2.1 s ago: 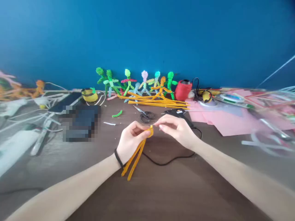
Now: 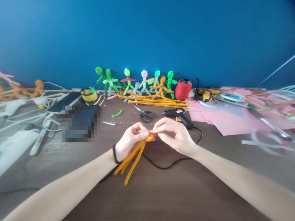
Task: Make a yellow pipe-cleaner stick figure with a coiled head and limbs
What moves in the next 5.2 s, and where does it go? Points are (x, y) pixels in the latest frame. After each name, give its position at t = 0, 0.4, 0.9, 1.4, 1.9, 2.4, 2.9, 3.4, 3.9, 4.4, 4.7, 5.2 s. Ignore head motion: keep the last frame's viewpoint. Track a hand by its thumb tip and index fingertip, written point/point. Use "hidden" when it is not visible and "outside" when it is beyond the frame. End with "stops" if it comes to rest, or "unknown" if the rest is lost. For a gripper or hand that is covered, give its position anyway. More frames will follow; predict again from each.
right hand: (161, 133)/(152, 135) (161, 134)/(152, 136) (159, 129)/(155, 129) (158, 131)/(153, 130) (159, 131)/(154, 133) (161, 132)/(154, 135) (161, 131)/(154, 133) (161, 132)/(154, 135) stops

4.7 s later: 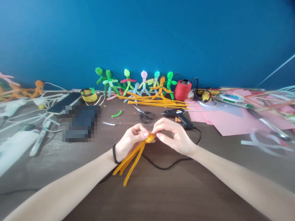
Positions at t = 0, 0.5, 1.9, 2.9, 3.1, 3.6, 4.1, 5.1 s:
right hand: (159, 135)/(154, 136) (158, 135)/(153, 136) (155, 133)/(155, 138) (155, 133)/(154, 136) (155, 133)/(153, 135) (155, 129)/(156, 132) (161, 121)/(167, 131) (157, 129)/(153, 131)

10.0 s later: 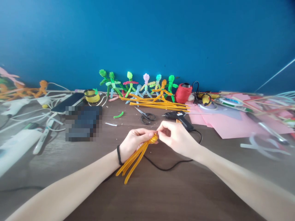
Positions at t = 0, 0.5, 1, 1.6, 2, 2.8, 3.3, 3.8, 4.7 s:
right hand: (160, 133)/(160, 138) (160, 136)/(161, 138) (159, 133)/(157, 136) (160, 131)/(157, 132) (157, 132)/(155, 133) (159, 134)/(157, 137) (159, 135)/(159, 136) stops

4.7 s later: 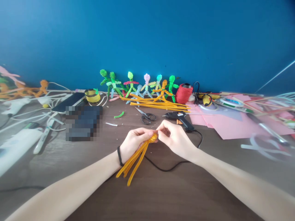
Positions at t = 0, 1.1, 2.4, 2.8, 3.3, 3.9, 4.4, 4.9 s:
right hand: (160, 134)/(160, 137) (161, 133)/(158, 138) (168, 123)/(162, 122) (161, 132)/(158, 134) (161, 132)/(159, 136) (158, 132)/(160, 134) (160, 133)/(161, 136) (159, 131)/(162, 132)

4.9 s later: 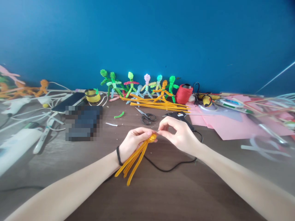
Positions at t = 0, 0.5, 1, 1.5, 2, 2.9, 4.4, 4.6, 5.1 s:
left hand: (153, 133)/(155, 133) (154, 134)/(156, 134) (153, 133)/(155, 133) (153, 132)/(156, 132) (154, 134)/(156, 132) (146, 126)/(150, 126) (155, 133)/(155, 131) (156, 134)/(156, 137) (154, 133)/(155, 138)
right hand: (159, 131)/(162, 132) (159, 133)/(161, 136) (159, 132)/(160, 134) (162, 128)/(161, 129) (161, 132)/(160, 136) (160, 127)/(156, 124) (158, 131)/(154, 123) (159, 130)/(154, 125) (157, 132)/(156, 125)

